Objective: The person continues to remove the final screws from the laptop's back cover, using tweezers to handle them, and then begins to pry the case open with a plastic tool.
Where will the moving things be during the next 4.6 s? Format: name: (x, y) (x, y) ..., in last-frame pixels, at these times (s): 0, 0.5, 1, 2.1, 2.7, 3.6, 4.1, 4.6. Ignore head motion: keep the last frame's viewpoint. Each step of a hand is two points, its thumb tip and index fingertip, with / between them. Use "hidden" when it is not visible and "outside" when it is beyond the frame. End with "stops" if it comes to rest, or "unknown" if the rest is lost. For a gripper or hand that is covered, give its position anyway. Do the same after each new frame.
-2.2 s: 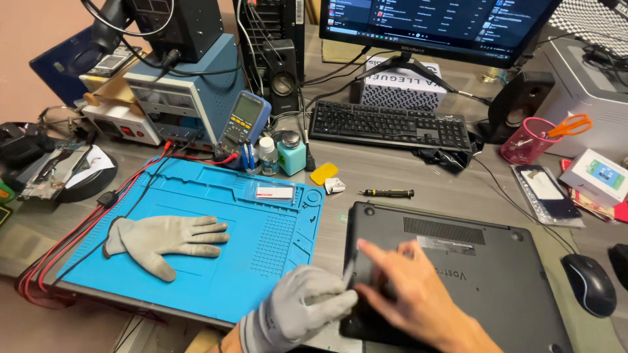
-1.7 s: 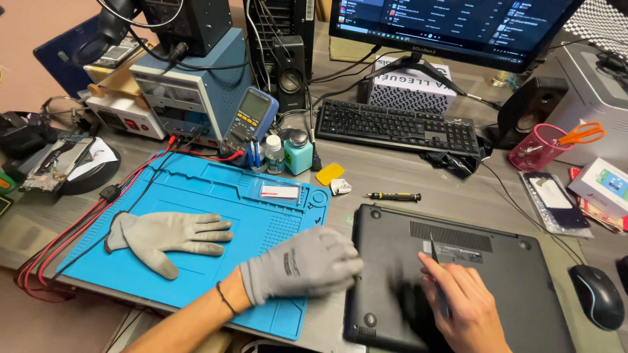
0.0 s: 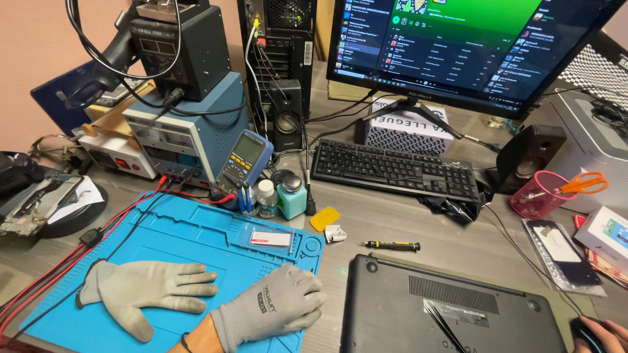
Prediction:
black wired mouse with light strip: (589, 336) hidden hidden (597, 342) (592, 342) (583, 343) (574, 333) (572, 330)
left hand: (315, 299)/(305, 308) (312, 296)/(302, 309) (317, 297)/(306, 307) (315, 297)/(308, 306) (314, 297)/(323, 296) (318, 291)/(318, 282) (314, 292)/(326, 264) (312, 291)/(325, 266)

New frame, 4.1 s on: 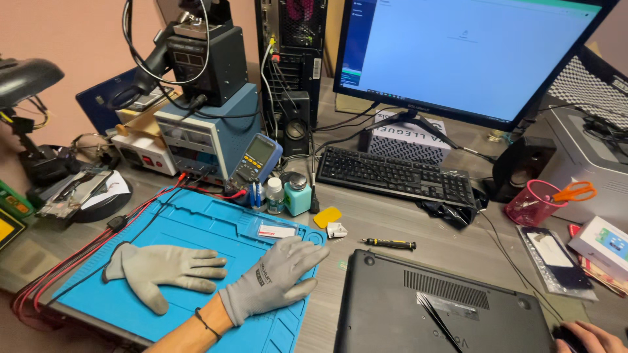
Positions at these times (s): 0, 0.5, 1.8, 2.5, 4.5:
black wired mouse with light strip: (570, 340) (569, 339) (581, 349) (578, 346) hidden
left hand: (315, 276)/(326, 250) (313, 275)/(326, 252) (315, 292)/(283, 297) (308, 272)/(297, 287) (310, 264)/(286, 283)
right hand: (560, 337)/(565, 319) (559, 335)/(566, 320) (565, 336)/(576, 327) (565, 348)/(573, 326) unknown

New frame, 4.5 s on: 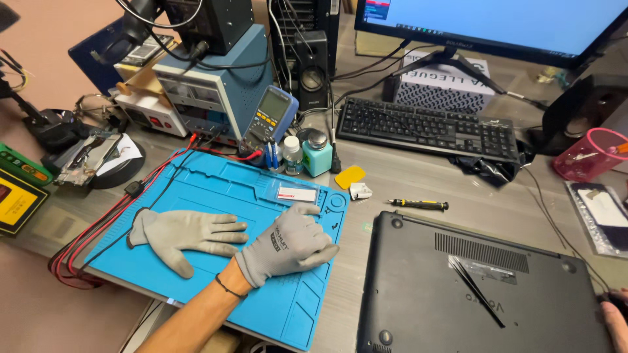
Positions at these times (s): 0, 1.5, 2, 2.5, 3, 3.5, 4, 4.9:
left hand: (332, 234)/(308, 254) (323, 235)/(301, 256) (324, 224)/(304, 241) (291, 195)/(293, 187) (293, 197)/(291, 198) (295, 194)/(293, 195) (283, 159)/(284, 155) (232, 189)/(229, 204)

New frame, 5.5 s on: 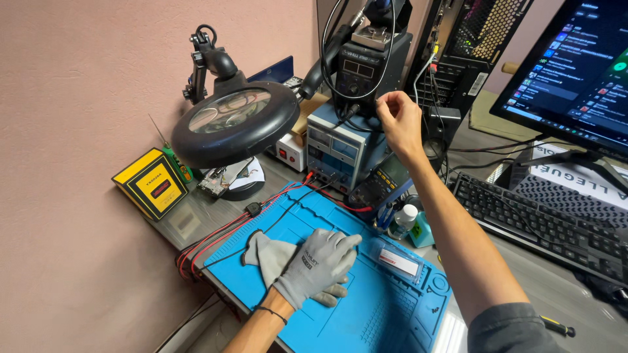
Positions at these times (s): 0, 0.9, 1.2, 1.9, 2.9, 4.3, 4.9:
tiny silver magnet: hidden hidden (490, 238) outside hidden hidden outside
left hand: (347, 246)/(340, 261) (350, 249)/(343, 260) (361, 265)/(358, 266) (444, 333)/(456, 329) outside outside outside
right hand: (379, 100)/(377, 105) (392, 124)/(392, 116) (489, 241)/(483, 232) outside outside outside outside

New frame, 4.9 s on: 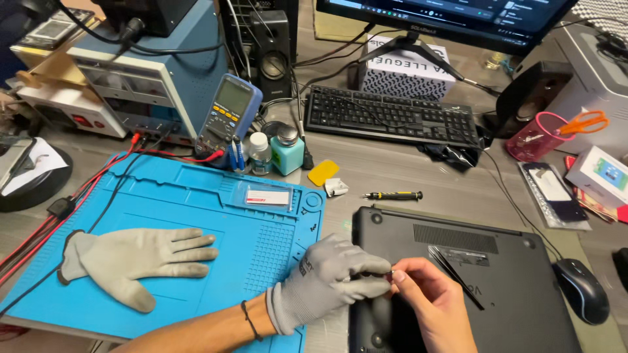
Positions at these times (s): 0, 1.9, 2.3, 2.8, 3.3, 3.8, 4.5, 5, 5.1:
black tweezers: (457, 278) (457, 278) (457, 278) (457, 278) (457, 278) (457, 278) (455, 266) (455, 261) (453, 255)
tiny silver magnet: (391, 275) hidden outside hidden hidden hidden hidden hidden hidden
left hand: (388, 275)/(382, 278) (303, 226)/(305, 225) (305, 225)/(307, 223) (306, 220)/(306, 214) (317, 226)/(316, 226) (317, 232)/(318, 236) (352, 275)/(354, 286) (367, 288)/(363, 289) (365, 287)/(365, 291)

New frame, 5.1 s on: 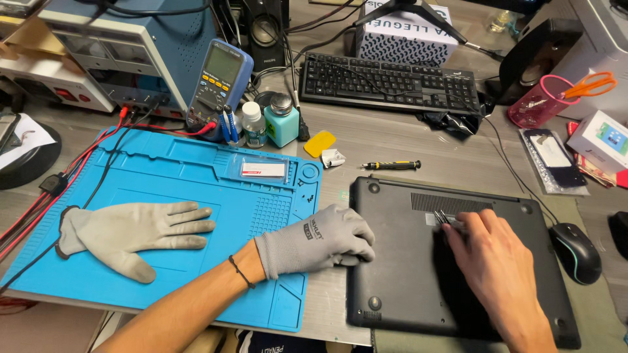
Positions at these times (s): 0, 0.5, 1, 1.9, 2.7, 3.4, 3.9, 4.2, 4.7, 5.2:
black and yellow precision screwdriver: (391, 166) (388, 163) (419, 242) (384, 248) (381, 248) (404, 255) (389, 213) (345, 185) (457, 219) (552, 276)
black tweezers: (449, 224) (442, 221) (431, 218) stops
tiny black screw: hidden hidden hidden hidden hidden (360, 261) (343, 220) (312, 195) hidden hidden
left hand: (362, 256)/(362, 260) (350, 243)/(355, 238) (329, 234)/(335, 239) (335, 241)/(332, 243) (340, 243)/(342, 241) (341, 245)/(350, 255) (298, 194)/(302, 196) (295, 175)/(286, 174) (310, 196)/(318, 197) (331, 230)/(352, 238)
right hand: (447, 231)/(460, 223) (406, 167)/(405, 159) (423, 239)/(427, 237) (373, 259)/(386, 248) (374, 259)/(374, 236) (402, 264)/(408, 254) (391, 217)/(404, 207) (344, 190)/(354, 180) (463, 215)/(479, 211) (550, 276)/(573, 286)

